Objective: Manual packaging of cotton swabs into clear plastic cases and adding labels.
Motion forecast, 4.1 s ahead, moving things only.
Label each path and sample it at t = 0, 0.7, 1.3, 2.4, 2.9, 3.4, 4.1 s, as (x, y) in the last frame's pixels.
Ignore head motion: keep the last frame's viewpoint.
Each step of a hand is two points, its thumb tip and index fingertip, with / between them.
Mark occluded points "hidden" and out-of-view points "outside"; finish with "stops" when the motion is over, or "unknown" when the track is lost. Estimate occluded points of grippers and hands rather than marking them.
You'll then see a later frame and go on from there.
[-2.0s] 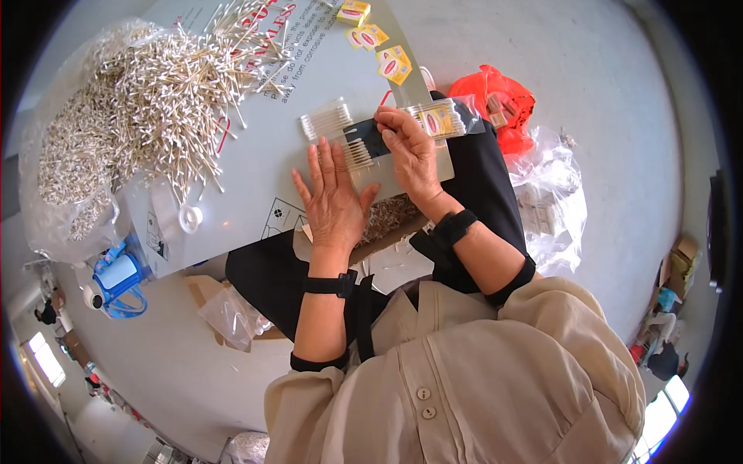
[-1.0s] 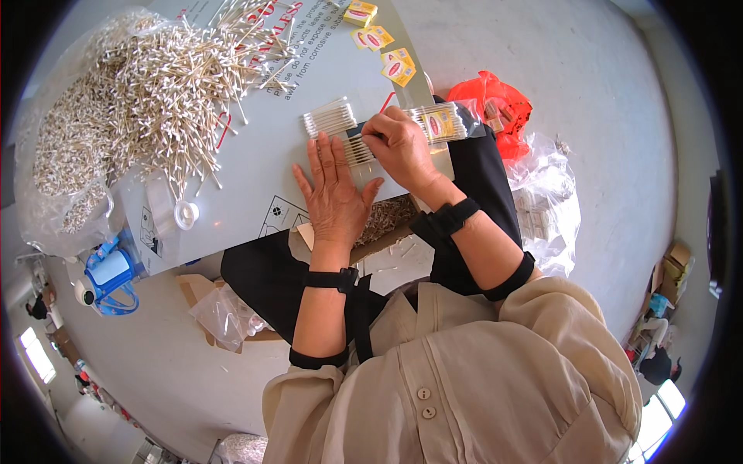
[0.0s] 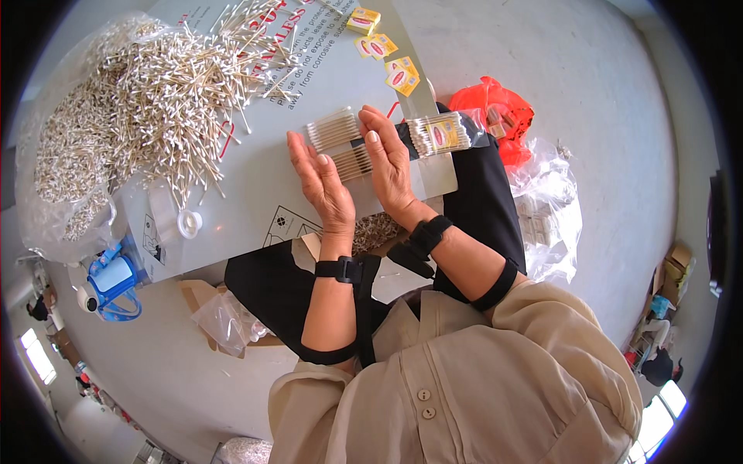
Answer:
left hand: (321, 153)/(290, 133) (310, 142)/(285, 124) (306, 134)/(283, 118) (340, 156)/(342, 151) (343, 160)/(343, 155) (352, 171)/(348, 143) unknown
right hand: (370, 133)/(362, 113) (369, 113)/(361, 95) (357, 112)/(352, 96) (365, 187)/(359, 159) (369, 186)/(360, 164) (374, 184)/(366, 165) (388, 174)/(385, 164)

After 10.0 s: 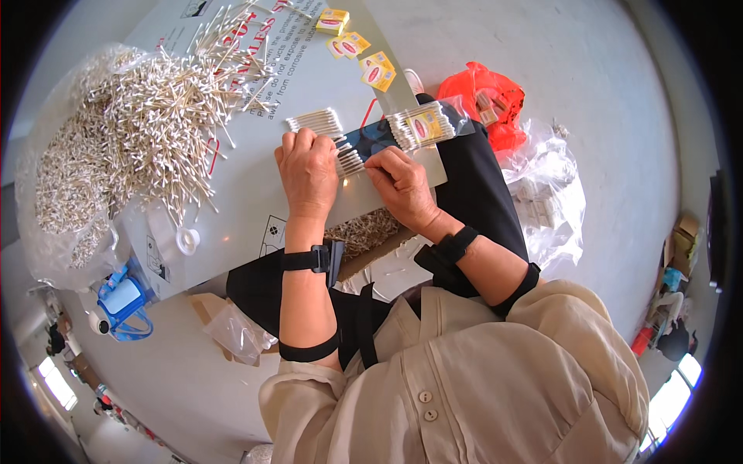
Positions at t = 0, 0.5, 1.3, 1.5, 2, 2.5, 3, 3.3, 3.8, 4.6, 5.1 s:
small row of cotton swabs: (315, 123) (315, 123) (315, 123) (315, 123) (319, 127) (321, 137) stops
left hand: (332, 151)/(332, 151) (325, 161)/(324, 160) (293, 157)/(288, 140) (292, 154)/(281, 136) (290, 114)/(291, 98) (285, 135)/(286, 116) (267, 148)/(267, 130) (353, 188)/(312, 154) (359, 187)/(319, 152) unknown
right hand: (371, 171)/(373, 168) (372, 167)/(372, 164) (363, 128)/(352, 116) (356, 122)/(347, 110) (326, 100)/(319, 90) (335, 106)/(327, 96) (355, 105)/(349, 98) (372, 154)/(370, 149) (366, 161)/(367, 161) (363, 153)/(362, 151) (365, 155)/(365, 154)

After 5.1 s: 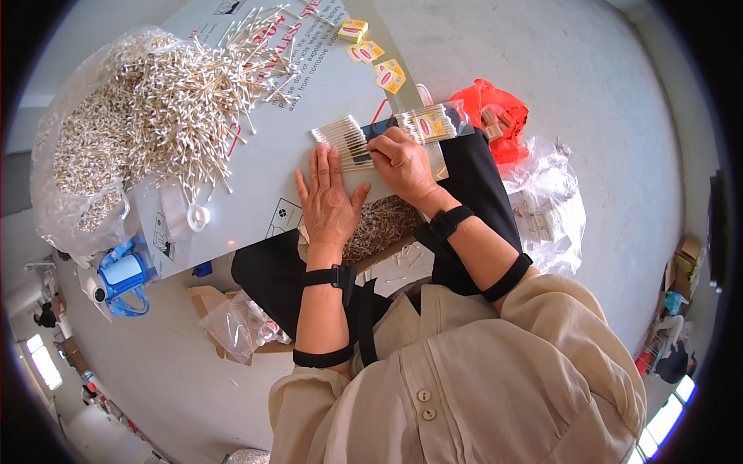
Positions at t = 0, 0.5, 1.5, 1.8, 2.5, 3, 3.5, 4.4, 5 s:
row of cotton swabs: (347, 151) (348, 153) (350, 157) (350, 156) (355, 157) (353, 155) (365, 149) (387, 138) hidden
right hand: (374, 151)/(374, 150) (371, 148)/(369, 141) (366, 134)/(365, 133) (357, 128)/(356, 126) (366, 152)/(357, 134) (371, 172)/(353, 146) (418, 144)/(424, 101) (448, 110)/(451, 89) (433, 115)/(430, 94)

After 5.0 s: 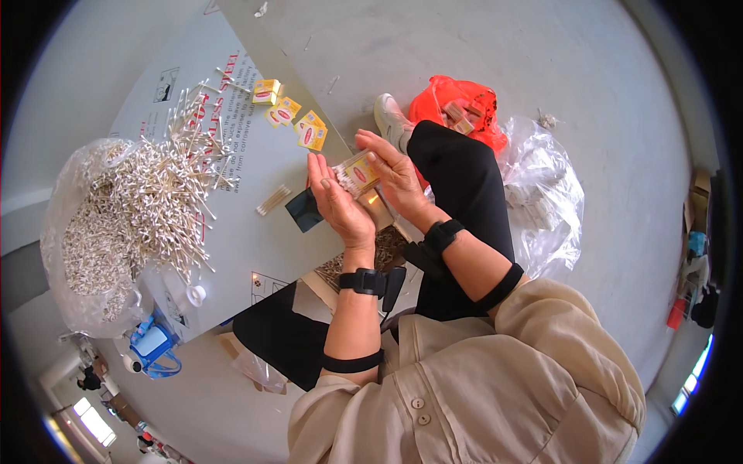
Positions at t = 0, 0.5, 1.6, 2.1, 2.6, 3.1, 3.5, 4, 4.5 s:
clear swab packet with yellow label: (362, 173) (360, 172) (375, 160) (372, 163) (370, 164) (372, 165) (372, 163) (375, 162) (379, 160)
left hand: (319, 182)/(307, 157) (324, 190)/(308, 168) (319, 182)/(315, 161) (332, 197)/(325, 171) (320, 190)/(324, 164) (355, 194)/(336, 170) (309, 194)/(314, 168) (307, 187)/(317, 166) (316, 194)/(324, 177)
right hand: (367, 155)/(360, 131) (371, 158)/(385, 140) (365, 160)/(371, 145) (385, 129)/(366, 117) (384, 134)/(365, 120) (385, 134)/(369, 118) (385, 148)/(385, 132) (369, 158)/(367, 144) (374, 154)/(369, 143)

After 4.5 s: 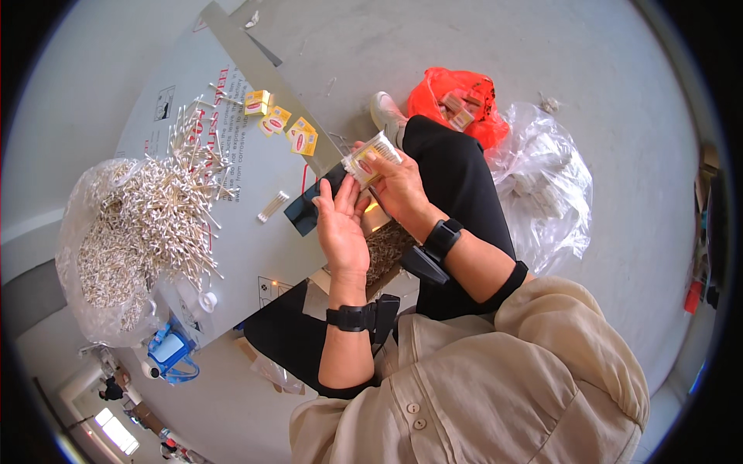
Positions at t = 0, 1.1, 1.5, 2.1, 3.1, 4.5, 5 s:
clear swab packet with yellow label: (371, 160) (369, 161) (369, 161) (366, 166) (364, 167) (348, 256) (331, 231)
left hand: (309, 199)/(321, 181) (293, 192)/(313, 172) (293, 193)/(316, 175) (326, 181)/(324, 170) (329, 180)/(326, 165) (334, 252)/(326, 257) (304, 226)/(302, 232)
right hand: (368, 154)/(362, 143) (356, 163)/(357, 145) (388, 140)/(383, 125) (380, 165)/(367, 153) (372, 155)/(368, 153) (360, 275)/(330, 257) (341, 241)/(323, 215)

